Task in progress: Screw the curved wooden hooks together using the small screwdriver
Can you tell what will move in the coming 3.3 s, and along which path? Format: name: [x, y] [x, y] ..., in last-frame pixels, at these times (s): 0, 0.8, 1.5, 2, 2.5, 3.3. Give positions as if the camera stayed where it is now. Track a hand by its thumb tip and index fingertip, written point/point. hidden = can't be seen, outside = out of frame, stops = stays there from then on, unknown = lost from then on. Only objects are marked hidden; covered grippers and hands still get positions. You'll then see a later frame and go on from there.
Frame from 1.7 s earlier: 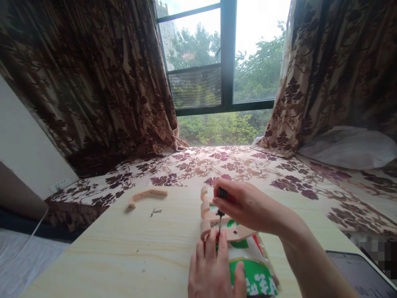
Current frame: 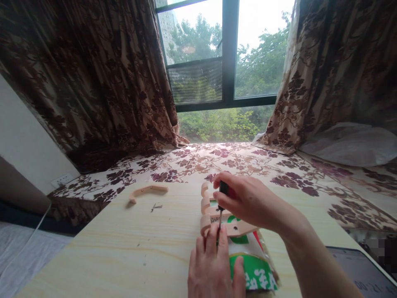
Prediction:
small screwdriver with black and green handle: [221, 206] [220, 206] [224, 204] [222, 204] [220, 204] [215, 211]
right hand: [218, 193]/[219, 194] [215, 194]/[218, 194] [219, 191]/[224, 194] [215, 192]/[222, 194] [214, 187]/[221, 193] [214, 211]/[212, 212]

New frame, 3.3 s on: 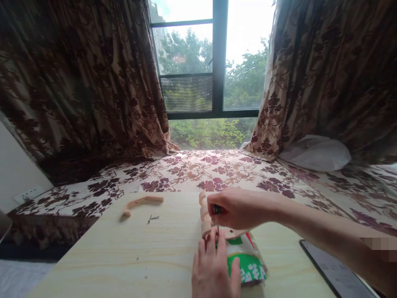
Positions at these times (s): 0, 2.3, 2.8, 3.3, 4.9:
small screwdriver with black and green handle: [217, 218] hidden hidden hidden [210, 232]
right hand: [217, 217]/[215, 219] [210, 238]/[216, 240] [217, 235]/[216, 237] [216, 230]/[213, 232] [212, 225]/[212, 229]

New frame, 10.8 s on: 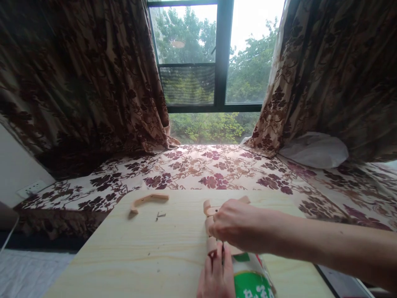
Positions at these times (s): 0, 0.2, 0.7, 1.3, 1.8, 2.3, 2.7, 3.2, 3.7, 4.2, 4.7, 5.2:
small screwdriver with black and green handle: [223, 243] [225, 232] [227, 233] [229, 234] [228, 239] [228, 235] [227, 232] [228, 235] stops
right hand: [228, 231]/[225, 237] [230, 228]/[230, 229] [231, 230]/[235, 232] [230, 226]/[233, 232] [232, 230]/[234, 235] [228, 230]/[231, 234] [231, 226]/[233, 230] [231, 228]/[233, 233] [235, 230]/[236, 235] [235, 228]/[235, 232] stops

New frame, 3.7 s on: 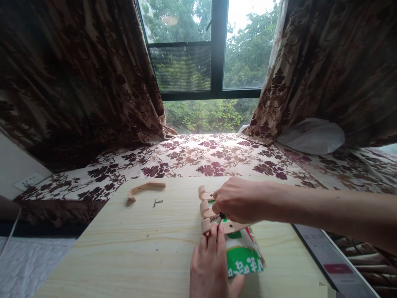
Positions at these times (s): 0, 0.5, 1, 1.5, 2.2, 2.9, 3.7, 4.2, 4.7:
left hand: [231, 266]/[221, 226] [233, 267]/[221, 227] [233, 267]/[221, 226] [234, 267]/[221, 226] [232, 267]/[221, 226] [232, 268]/[222, 227] [241, 272]/[223, 227] stops

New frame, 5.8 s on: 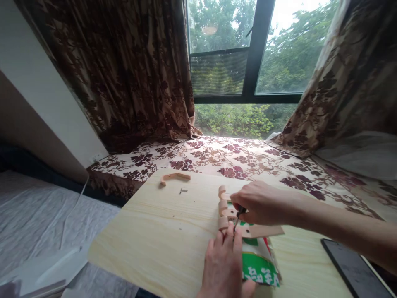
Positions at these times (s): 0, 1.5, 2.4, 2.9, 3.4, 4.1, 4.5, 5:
left hand: [253, 280]/[240, 228] [238, 269]/[239, 228] [238, 263]/[238, 227] unknown
right hand: [245, 213]/[244, 211] [246, 211]/[247, 214] [243, 211]/[245, 215] [246, 212]/[247, 215] [242, 210]/[245, 212] [245, 204]/[243, 208] [246, 210]/[242, 208] [244, 211]/[243, 210]

